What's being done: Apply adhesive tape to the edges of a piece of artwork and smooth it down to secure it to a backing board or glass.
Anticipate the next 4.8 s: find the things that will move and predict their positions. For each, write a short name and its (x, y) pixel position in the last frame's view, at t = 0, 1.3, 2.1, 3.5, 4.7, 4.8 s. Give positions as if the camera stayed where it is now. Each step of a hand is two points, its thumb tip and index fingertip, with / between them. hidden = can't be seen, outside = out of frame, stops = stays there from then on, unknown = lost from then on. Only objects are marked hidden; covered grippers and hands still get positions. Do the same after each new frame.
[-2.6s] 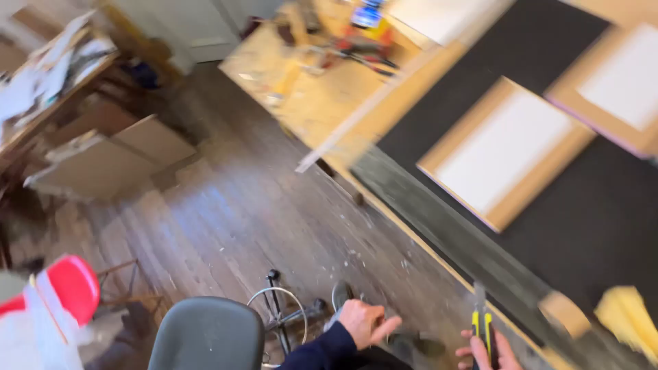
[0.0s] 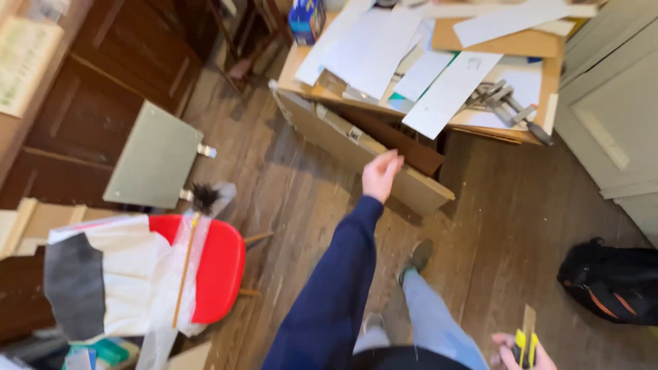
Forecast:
yellow and black utility knife: (526, 341) outside outside outside hidden hidden
green triangular set square: (403, 95) outside outside outside outside hidden
left hand: (396, 160)/(397, 152) outside outside outside outside outside
right hand: (502, 352)/(505, 344) outside outside outside outside unknown

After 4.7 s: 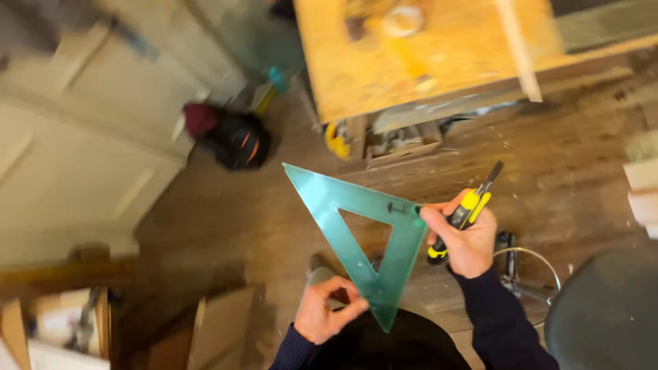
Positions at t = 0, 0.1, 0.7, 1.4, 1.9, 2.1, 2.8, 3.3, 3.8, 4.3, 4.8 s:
yellow and black utility knife: (467, 211) (499, 223) outside outside outside outside outside outside outside outside outside
green triangular set square: (362, 234) (386, 238) outside outside outside outside outside outside outside outside outside
left hand: (354, 307)/(347, 299) (358, 277)/(351, 271) outside outside outside outside outside outside outside outside outside
right hand: (427, 219)/(448, 218) (460, 215)/(480, 219) outside outside outside outside outside outside outside outside outside

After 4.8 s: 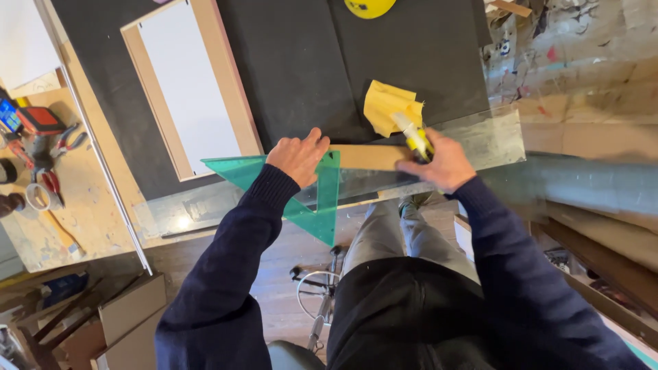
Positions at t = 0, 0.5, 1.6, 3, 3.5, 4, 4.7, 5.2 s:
yellow and black utility knife: (415, 139) (455, 143) (470, 209) (502, 218) (510, 224) (459, 211) (480, 196) (540, 200)
green triangular set square: (296, 186) (313, 197) (403, 187) (424, 180) (416, 202) (371, 190) (429, 146) (476, 150)
roll of brown paper tape: (365, 157) (386, 164) (350, 164) (355, 175) (404, 150) (421, 165) (396, 170) (396, 169)
left hand: (309, 168)/(317, 146) (335, 182)/(337, 147) (413, 171)/(426, 137) (341, 191)/(333, 149) (384, 176)/(391, 146) (405, 187)/(406, 164) (371, 190)/(382, 150) (351, 186)/(361, 165)
right hand: (396, 169)/(410, 147) (436, 160)/(454, 148) (448, 211)/(462, 205) (474, 216)/(493, 212) (479, 226)/(499, 219) (433, 222)/(441, 206) (451, 206)/(457, 167) (508, 202)/(517, 176)

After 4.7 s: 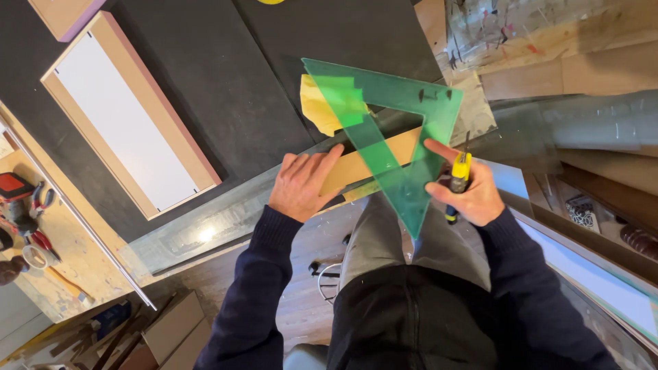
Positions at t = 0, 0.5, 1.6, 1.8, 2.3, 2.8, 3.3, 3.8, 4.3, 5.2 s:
yellow and black utility knife: (459, 177) (529, 170) (443, 182) (446, 173) (496, 165) (497, 168) (484, 171) (532, 172) (520, 187) (480, 179)
green triangular set square: (393, 129) (447, 124) (374, 129) (380, 109) (437, 106) (428, 139) (417, 142) (453, 127) (429, 194) (406, 169)
roll of brown paper tape: (360, 164) (362, 161) (357, 144) (356, 142) (379, 137) (373, 140) (371, 141) (358, 145) (369, 132) (367, 152)
yellow cloth: (331, 102) (331, 102) (331, 102) (331, 102) (331, 102) (318, 107) (309, 117) (312, 111) (303, 105) (303, 105)
left hand: (339, 190)/(338, 147) (318, 189)/(322, 165) (365, 166)/(371, 141) (367, 176)/(371, 160) (366, 160)/(370, 144) (367, 158)/(362, 141) (352, 170)/(356, 144) (344, 171)/(334, 143) (352, 181)/(345, 141) (328, 179)/(321, 155)
right hand: (428, 193)/(429, 147) (491, 178)/(500, 145) (421, 187)/(422, 166) (423, 172)/(427, 150) (468, 161)/(482, 126) (474, 177)/(485, 133) (465, 178)/(465, 137) (501, 175)/(522, 130) (492, 205)/(484, 162) (454, 184)/(461, 148)

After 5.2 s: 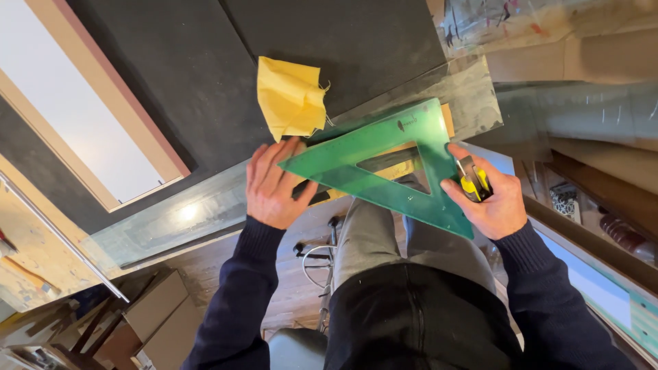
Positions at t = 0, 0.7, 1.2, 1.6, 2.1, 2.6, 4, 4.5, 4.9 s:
roll of brown paper tape: (355, 149) (346, 143) (271, 180) (270, 180) (280, 182) (267, 188) (253, 192) stops
left hand: (312, 177)/(304, 153) (333, 184)/(319, 137) (389, 144)/(399, 93) (393, 153)/(404, 96) (271, 204)/(253, 160) (243, 211)/(242, 167) (421, 170)/(411, 128) (420, 174)/(406, 130) (417, 175)/(403, 131)
right hand: (445, 185)/(455, 148) (446, 184)/(456, 147) (443, 188)/(451, 150) (441, 189)/(455, 173) (447, 183)/(464, 172) (449, 185)/(459, 150) (438, 186)/(448, 160) (435, 183)/(443, 150) (433, 182)/(442, 149)

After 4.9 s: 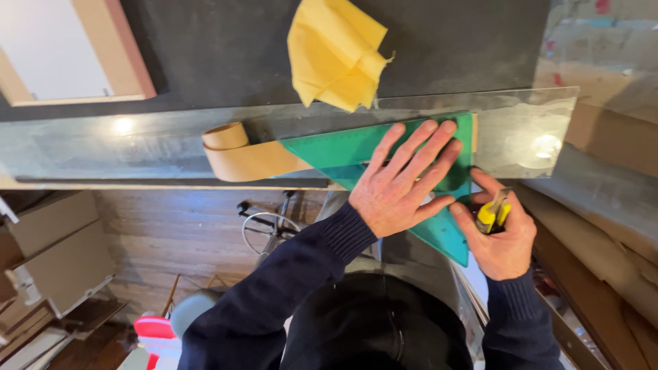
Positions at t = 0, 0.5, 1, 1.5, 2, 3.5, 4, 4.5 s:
yellow and black utility knife: (492, 213) (491, 215) (492, 215) (516, 204) (481, 183) (471, 185) (477, 221) (477, 172)
right hand: (453, 208)/(477, 174) (453, 209)/(479, 175) (456, 209)/(477, 191) (494, 217)/(539, 171) (469, 200)/(500, 154) (463, 207)/(483, 159) (472, 245)/(490, 198) (470, 197)/(497, 145)

